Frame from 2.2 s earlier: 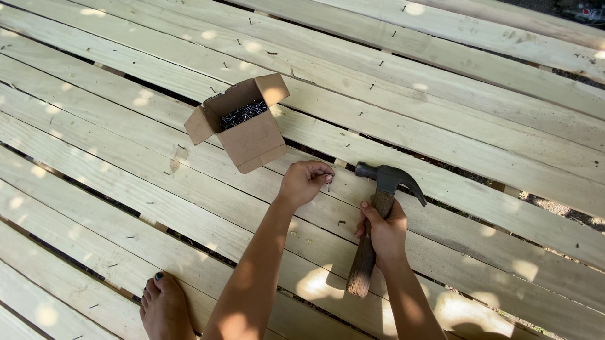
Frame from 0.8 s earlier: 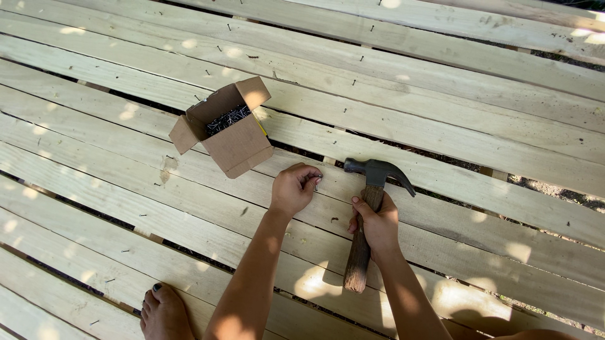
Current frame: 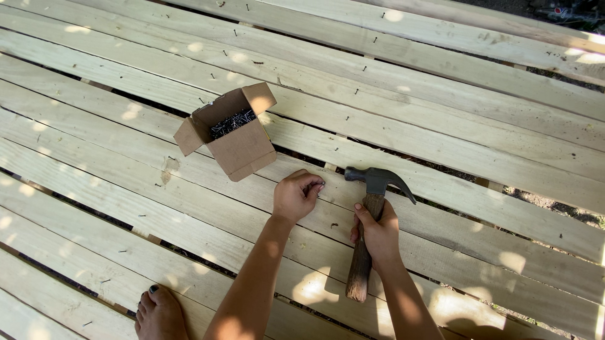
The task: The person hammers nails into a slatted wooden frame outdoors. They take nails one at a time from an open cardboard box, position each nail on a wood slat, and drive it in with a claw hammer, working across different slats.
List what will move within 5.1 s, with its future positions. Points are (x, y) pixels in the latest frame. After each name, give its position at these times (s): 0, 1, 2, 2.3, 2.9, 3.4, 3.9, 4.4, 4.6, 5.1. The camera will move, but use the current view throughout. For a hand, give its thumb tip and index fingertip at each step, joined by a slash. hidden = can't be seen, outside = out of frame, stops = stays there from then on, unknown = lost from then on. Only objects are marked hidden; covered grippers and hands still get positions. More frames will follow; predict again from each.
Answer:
claw hammer with wooden handle: (372, 208) (359, 211) (368, 209) (393, 232) (385, 228) (376, 231) (376, 229) (375, 229) (376, 229) (364, 229)
small steel nail: (323, 184) (322, 185) (304, 180) (322, 185) stops
small steel nail: hidden hidden hidden (351, 231) (336, 230) (307, 211) (310, 210) (311, 211) (312, 212) (316, 214)
left hand: (321, 186)/(321, 183) (322, 187)/(322, 182) (304, 173)/(304, 174) (349, 223)/(348, 225) (337, 235)/(339, 227) (309, 213)/(305, 209) (311, 210)/(307, 209) (312, 211)/(307, 211) (313, 211)/(308, 212) (317, 215)/(311, 214)
right hand: (357, 204)/(363, 208) (344, 208)/(357, 203) (353, 207)/(363, 209) (365, 236)/(381, 228) (362, 232)/(376, 226) (356, 234)/(367, 230) (356, 233)/(366, 227) (355, 233)/(365, 227) (356, 232)/(365, 227) (349, 231)/(357, 226)

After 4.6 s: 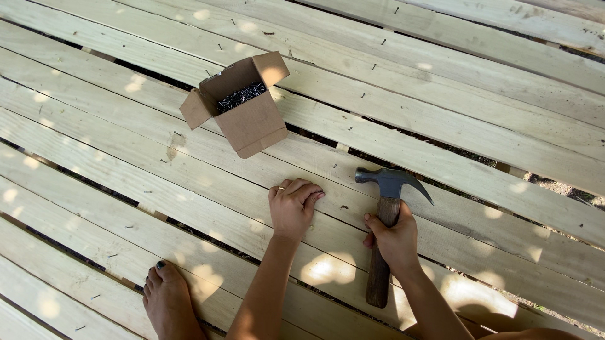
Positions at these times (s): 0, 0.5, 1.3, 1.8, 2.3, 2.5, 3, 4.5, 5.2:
claw hammer with wooden handle: (388, 212) (377, 212) (366, 222) (367, 220) (368, 202) (366, 204) (368, 212) (375, 228) (375, 225)
small steel nail: hidden hidden hidden hidden hidden hidden (239, 73) (305, 229) hidden
left hand: (323, 192)/(318, 193) (327, 196)/(321, 195) (316, 199)/(319, 190) (298, 197)/(308, 175) (240, 98)/(248, 86) (246, 86)/(243, 84) (238, 85)/(242, 65) (302, 232)/(305, 227) (306, 231)/(312, 229)
right hand: (367, 215)/(377, 210) (361, 214)/(369, 209) (348, 227)/(365, 206) (348, 225)/(364, 206) (352, 208)/(364, 202) (350, 207)/(363, 195) (351, 213)/(362, 201) (357, 230)/(365, 229) (358, 226)/(366, 220)

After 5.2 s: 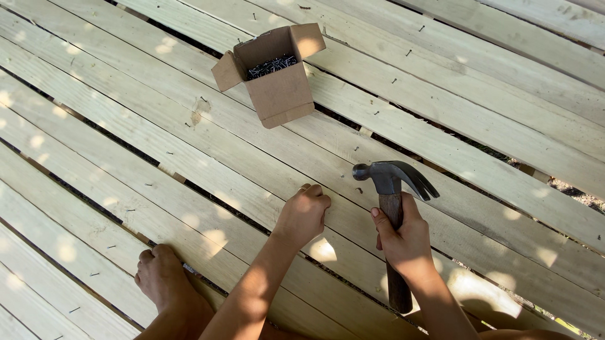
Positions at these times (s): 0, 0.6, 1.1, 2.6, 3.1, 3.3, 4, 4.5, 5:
claw hammer with wooden handle: (390, 210) (386, 208) (386, 207) (379, 206) (386, 211) (374, 234) (373, 236) (359, 223) (387, 203)
small steel nail: hidden hidden (317, 197) (324, 203) stops
left hand: (319, 211)/(325, 209) (319, 208)/(327, 207) (318, 199)/(319, 194) (326, 206)/(323, 198) (327, 210)/(322, 192) (326, 211)/(321, 191) (294, 196)/(302, 182) (284, 185)/(293, 168) (293, 102)/(291, 101)
right hand: (373, 209)/(382, 205) (369, 208)/(378, 203) (371, 207)/(382, 201) (367, 207)/(378, 195) (371, 215)/(381, 201) (356, 234)/(365, 221) (353, 239)/(364, 225) (345, 226)/(355, 221) (370, 201)/(377, 202)

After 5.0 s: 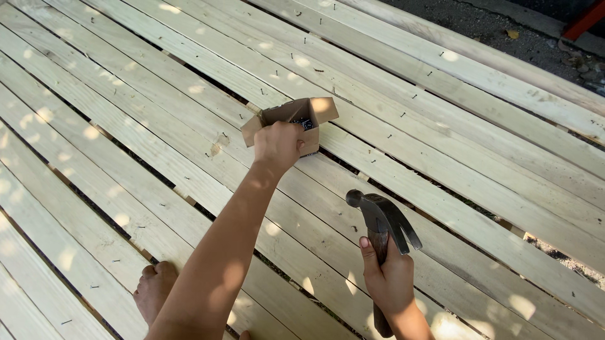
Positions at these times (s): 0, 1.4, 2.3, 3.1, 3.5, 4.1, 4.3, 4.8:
claw hammer with wooden handle: (379, 242) (379, 246) (363, 263) (362, 263) (359, 273) (347, 296) (343, 291) (340, 290)
open cardboard box of nails: (295, 127) (311, 167) stops
small steel nail: hidden (309, 242) (308, 261) (305, 262) (305, 267) (308, 269) (306, 269) hidden
left hand: (302, 145)/(301, 144) (311, 240)/(307, 226) (306, 264)/(309, 257) (304, 266)/(307, 255) (304, 270)/(307, 249) (306, 269)/(303, 250) (302, 265)/(300, 243) (289, 242)/(289, 230)
right hand: (363, 239)/(370, 241) (360, 246)/(366, 244) (346, 263)/(354, 264) (347, 265)/(353, 263) (342, 276)/(349, 265) (328, 300)/(335, 293) stops

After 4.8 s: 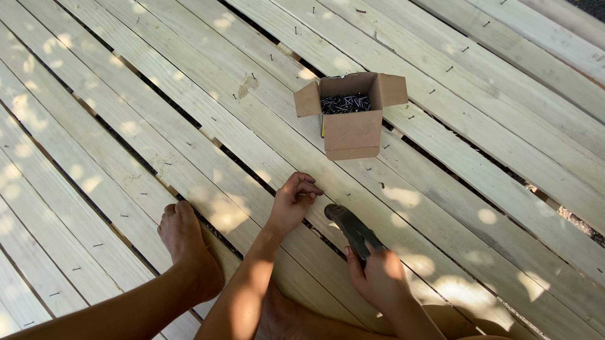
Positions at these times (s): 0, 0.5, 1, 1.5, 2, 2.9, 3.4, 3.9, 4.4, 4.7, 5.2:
claw hammer with wooden handle: (360, 242) (455, 190) (463, 197) (463, 197) (463, 197) (463, 197) (463, 197) (463, 197) (454, 197) stops
open cardboard box of nails: (349, 113) (350, 112) (378, 102) (589, 262) (574, 265) (563, 281) (569, 268) (427, 208) (385, 219) (373, 211) (318, 188)
left hand: (311, 193)/(313, 181) (344, 144)/(340, 115) (379, 124)/(377, 120) (551, 259)/(553, 261) (524, 285)/(565, 205) (531, 271)/(572, 241) (525, 274)/(559, 223) (415, 232)/(422, 198) (374, 235)/(371, 185) (356, 229)/(355, 177) (321, 215)/(323, 181)
right hand: (349, 251)/(358, 245) (446, 206)/(462, 183) (592, 224)/outside outside outside outside outside (472, 250)/(500, 235) (435, 203)/(457, 221) (438, 203)/(459, 220) (436, 200)/(455, 214)

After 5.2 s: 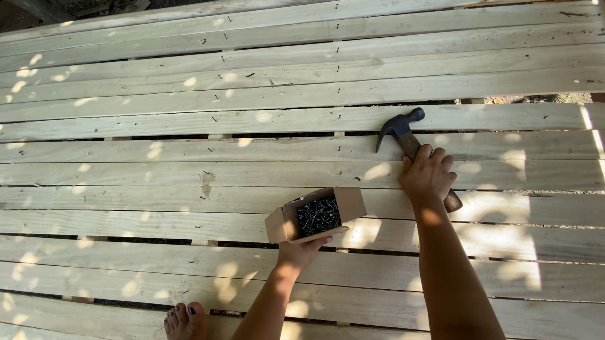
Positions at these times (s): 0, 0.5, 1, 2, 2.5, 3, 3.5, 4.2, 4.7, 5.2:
claw hammer with wooden handle: (413, 149) (414, 154) (497, 215) (440, 318) (440, 318) (434, 323) (424, 317) outside (376, 339) (369, 335)
open cardboard box of nails: (316, 216) (326, 204) (397, 229) (390, 230) stops
small steel nail: hidden hidden hidden hidden hidden hidden hidden (399, 224) (330, 242) (345, 258)
left hand: (334, 235)/(316, 208) (326, 231)/(317, 188) (374, 243)/(403, 202) (353, 221)/(390, 185) (408, 221)/(411, 220) (403, 216)/(411, 215) (413, 211)/(418, 212) (394, 230)/(398, 225) (328, 246)/(334, 243) (345, 258)/(348, 253)
right hand: (404, 159)/(425, 158) (404, 162)/(427, 160) (483, 214)/(477, 230) (425, 329)/outside (421, 326)/outside (416, 330)/outside (408, 339)/outside outside (364, 335)/outside (356, 336)/outside

